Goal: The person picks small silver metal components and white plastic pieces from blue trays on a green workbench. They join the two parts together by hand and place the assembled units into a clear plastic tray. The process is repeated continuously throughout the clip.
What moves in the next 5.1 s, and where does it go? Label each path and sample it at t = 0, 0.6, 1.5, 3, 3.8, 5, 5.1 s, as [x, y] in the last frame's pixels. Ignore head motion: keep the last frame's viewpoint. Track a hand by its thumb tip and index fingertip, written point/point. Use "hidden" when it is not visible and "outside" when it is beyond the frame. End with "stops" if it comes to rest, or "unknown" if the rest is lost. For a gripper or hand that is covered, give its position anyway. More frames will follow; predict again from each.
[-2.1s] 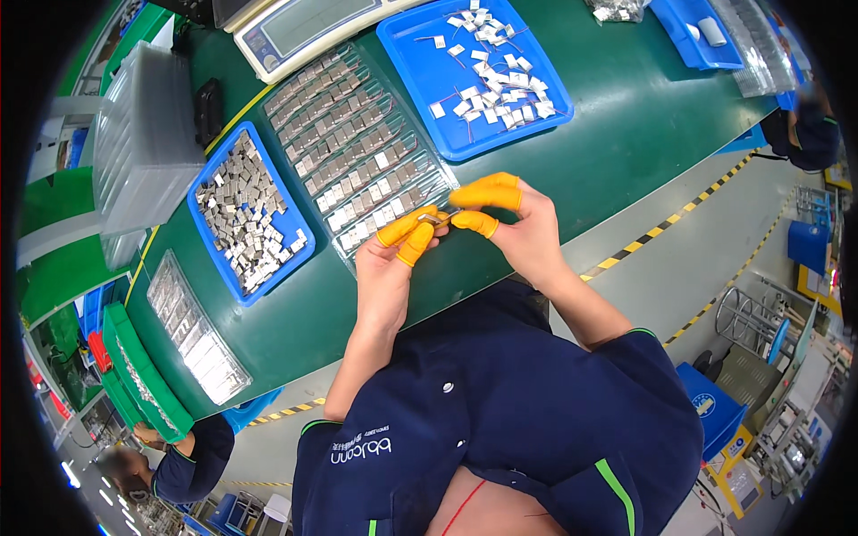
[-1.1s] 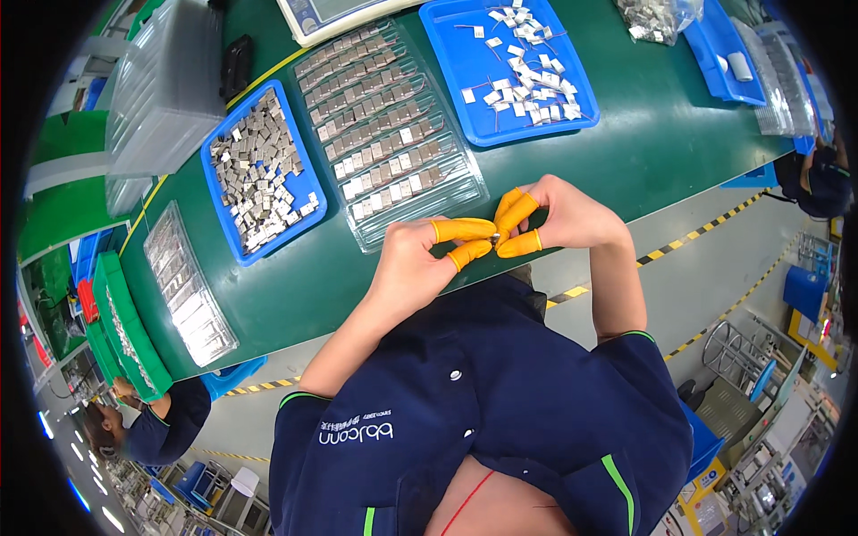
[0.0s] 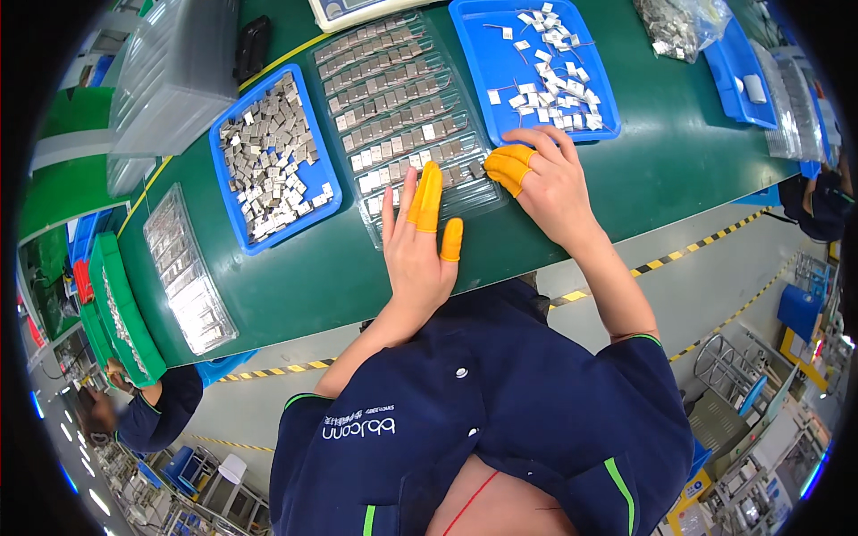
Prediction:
left hand: [454, 218]/[441, 178] [498, 234]/[475, 179] [455, 275]/[435, 225] [444, 262]/[431, 219] [440, 257]/[434, 215] [308, 156]/[296, 143] [310, 158]/[298, 145]
right hand: [509, 177]/[501, 164] [504, 182]/[494, 167] [535, 137]/[532, 118] [442, 196]/[448, 150] [524, 126]/[540, 98] [587, 96]/[605, 79] [593, 96]/[608, 80]

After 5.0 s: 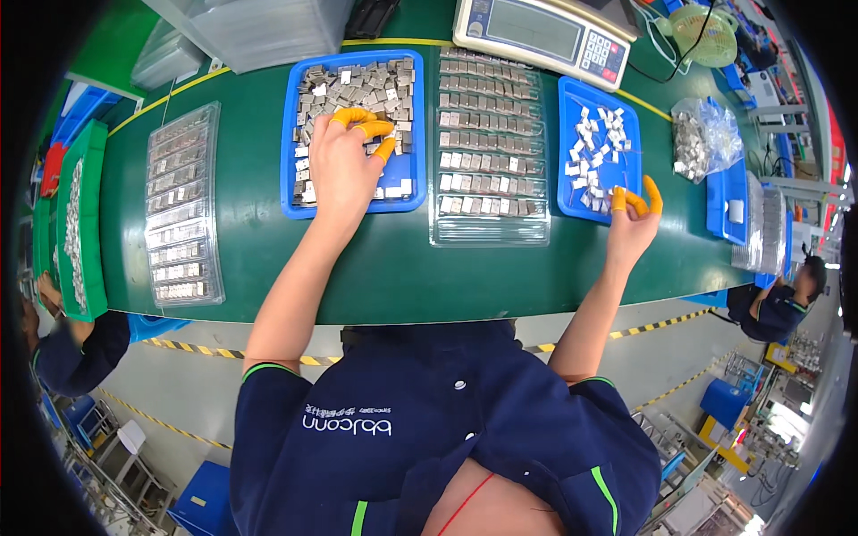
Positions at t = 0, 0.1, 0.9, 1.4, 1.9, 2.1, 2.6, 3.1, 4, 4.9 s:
silver metal shell: hidden hidden [477, 208] [467, 232] [469, 230] [468, 237] [472, 264] [467, 280] [448, 237] [447, 226]
white plastic piece with wire: hidden [615, 204] [544, 217] [473, 231] [490, 224] [477, 235] [479, 270] [470, 280] hidden hidden
left hand: [383, 145]/[377, 126] [383, 147]/[377, 129] [466, 223]/[469, 201] [458, 239]/[468, 218] [449, 236]/[456, 218] [454, 245]/[455, 220] [451, 270]/[458, 251] [449, 282]/[456, 265] [344, 211]/[340, 191] [381, 155]/[375, 138]
right hand: [622, 191]/[639, 182] [627, 193]/[640, 184] [550, 205]/[561, 183] [479, 244]/[482, 220] [502, 236]/[502, 220] [489, 246]/[489, 231] [482, 278]/[482, 262] [470, 290]/[470, 274] [463, 239]/[462, 228] [611, 184]/[619, 173]

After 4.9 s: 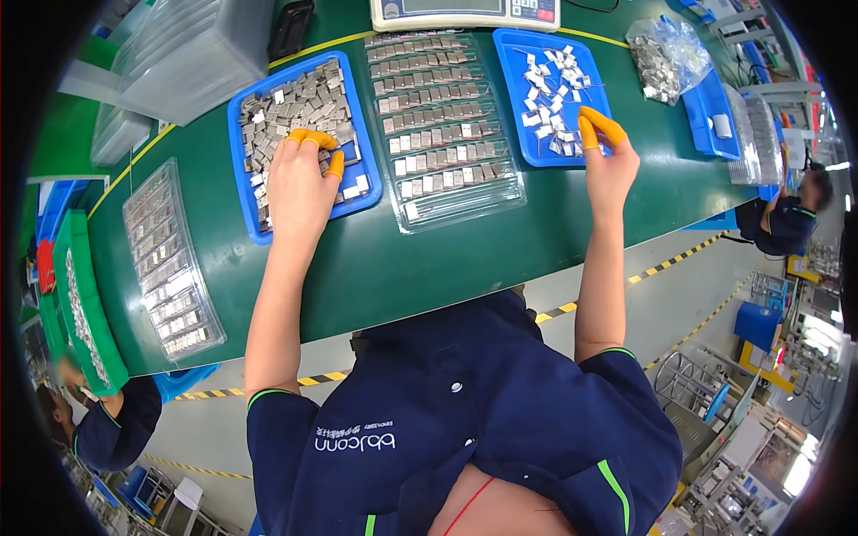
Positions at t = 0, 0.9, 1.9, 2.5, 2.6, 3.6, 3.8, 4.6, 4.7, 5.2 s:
silver metal shell: hidden [345, 167] [421, 228] [432, 252] [427, 241] [423, 209] stops
silver metal shell: hidden hidden hidden hidden hidden hidden hidden [369, 176] [374, 177] [450, 209]
white plastic piece with wire: hidden hidden hidden hidden hidden hidden hidden [575, 114] [574, 114] [455, 200]
left hand: [334, 159]/[324, 145] [345, 178]/[336, 165] [410, 245]/[407, 222] [424, 261]/[426, 243] [420, 250]/[420, 233] [346, 164]/[333, 153] [346, 166]/[336, 154] [361, 187]/[365, 170] [365, 188]/[369, 171] [444, 225]/[448, 209]
right hand: [578, 124]/[583, 110] [542, 116]/[548, 102] [441, 230]/[435, 216] [438, 259]/[437, 247] [436, 245]/[437, 233] [533, 161]/[536, 152] [571, 128]/[590, 115] [570, 117]/[578, 111] [571, 118]/[577, 111] [465, 209]/[463, 190]

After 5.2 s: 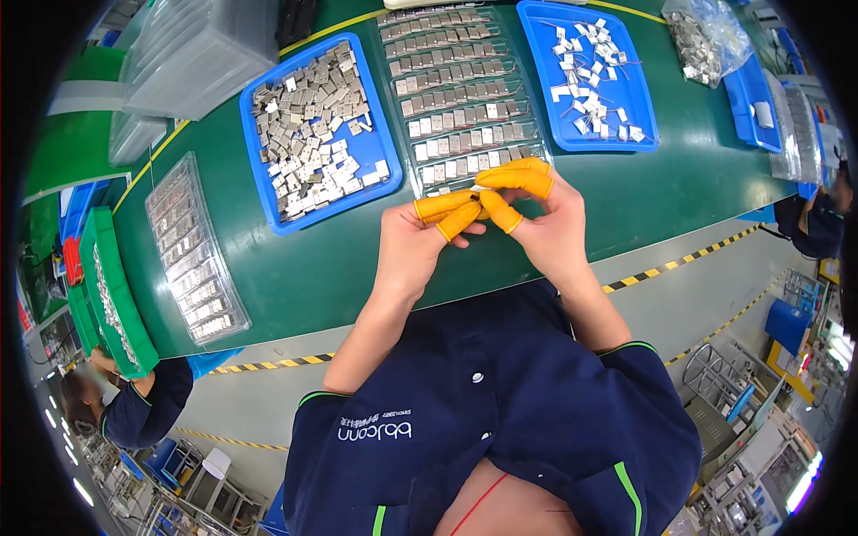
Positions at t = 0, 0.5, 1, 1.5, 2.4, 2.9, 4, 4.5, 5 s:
silver metal shell: [475, 197] [460, 181] [452, 188] [472, 216] [457, 197] stops
white plastic piece with wire: [479, 188] [500, 169] [465, 190] [484, 220] hidden hidden hidden hidden hidden
silver metal shell: hidden hidden hidden hidden hidden hidden hidden [425, 140] [460, 158]
white plastic piece with wire: hidden hidden hidden hidden hidden hidden [572, 106] [509, 153] [478, 153]
left hand: [468, 213]/[473, 196] [449, 195]/[452, 171] [444, 202]/[437, 176] [458, 228]/[456, 199] [385, 214]/[380, 191] [357, 170]/[349, 146] [344, 139]/[330, 141] [415, 145]/[416, 125] [452, 176]/[451, 151]
right hand: [490, 198]/[487, 177] [504, 186]/[508, 156] [486, 197]/[484, 175] [484, 230]/[477, 201] [482, 209]/[474, 196] [518, 172]/[520, 156] [584, 113]/[583, 97] [516, 162]/[514, 140] [493, 161]/[488, 140]

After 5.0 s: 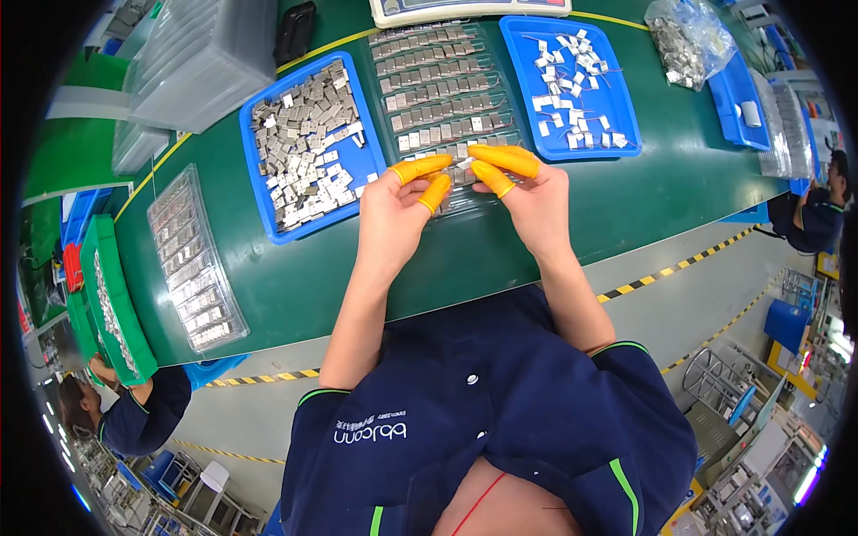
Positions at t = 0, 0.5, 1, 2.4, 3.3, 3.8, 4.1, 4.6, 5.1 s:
silver metal shell: [449, 169] [452, 175] [451, 179] [461, 207] [447, 207] [455, 200] stops
white plastic piece with wire: [465, 163] [465, 168] [466, 179] [471, 207] hidden hidden hidden hidden hidden
left hand: [441, 186]/[440, 162] [446, 196]/[442, 174] [442, 194]/[439, 171] [450, 224]/[444, 217] [403, 218]/[419, 226] [341, 190]/[332, 177] [350, 150]/[337, 135] [347, 153]/[336, 142] [332, 176]/[329, 150]
right hand: [480, 170]/[475, 150] [478, 177]/[474, 156] [481, 185]/[474, 165] [478, 220]/[483, 200] [468, 216]/[469, 203] [485, 200]/[485, 175] [543, 160]/[548, 138] [550, 109]/[546, 91] [553, 108]/[562, 91]

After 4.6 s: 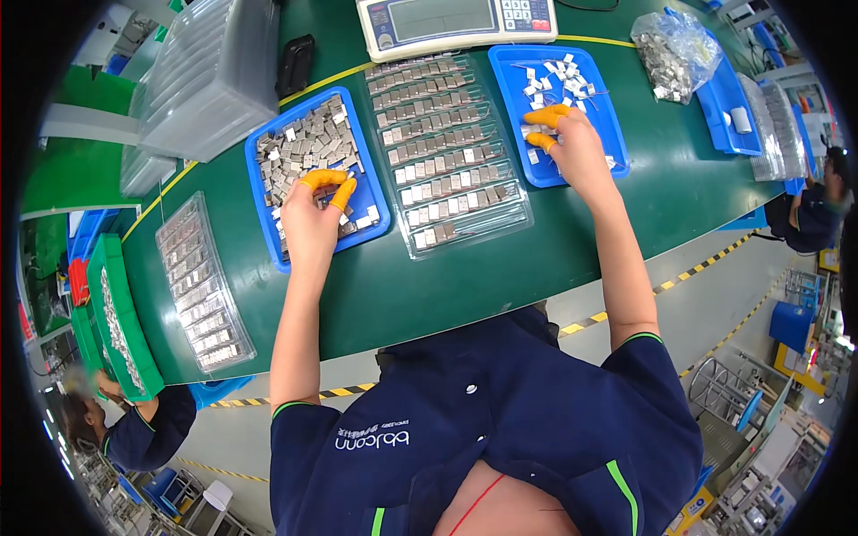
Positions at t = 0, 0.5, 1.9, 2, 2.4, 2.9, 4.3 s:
silver metal shell: [350, 176] [341, 189] [433, 228] [433, 233] [445, 264] [459, 254] [461, 227]
white plastic piece with wire: hidden [534, 128] [438, 223] [437, 232] [447, 264] hidden hidden
left hand: [347, 186]/[337, 176] [333, 211]/[330, 186] [418, 241]/[418, 225] [417, 245]/[418, 228] [427, 266]/[436, 255] [444, 268]/[448, 254] [355, 187]/[340, 178]
right hand: [538, 136]/[534, 119] [539, 138]/[547, 120] [457, 232]/[452, 209] [457, 237]/[452, 215] [446, 269]/[439, 247] [468, 261]/[466, 247] [540, 158]/[542, 144]

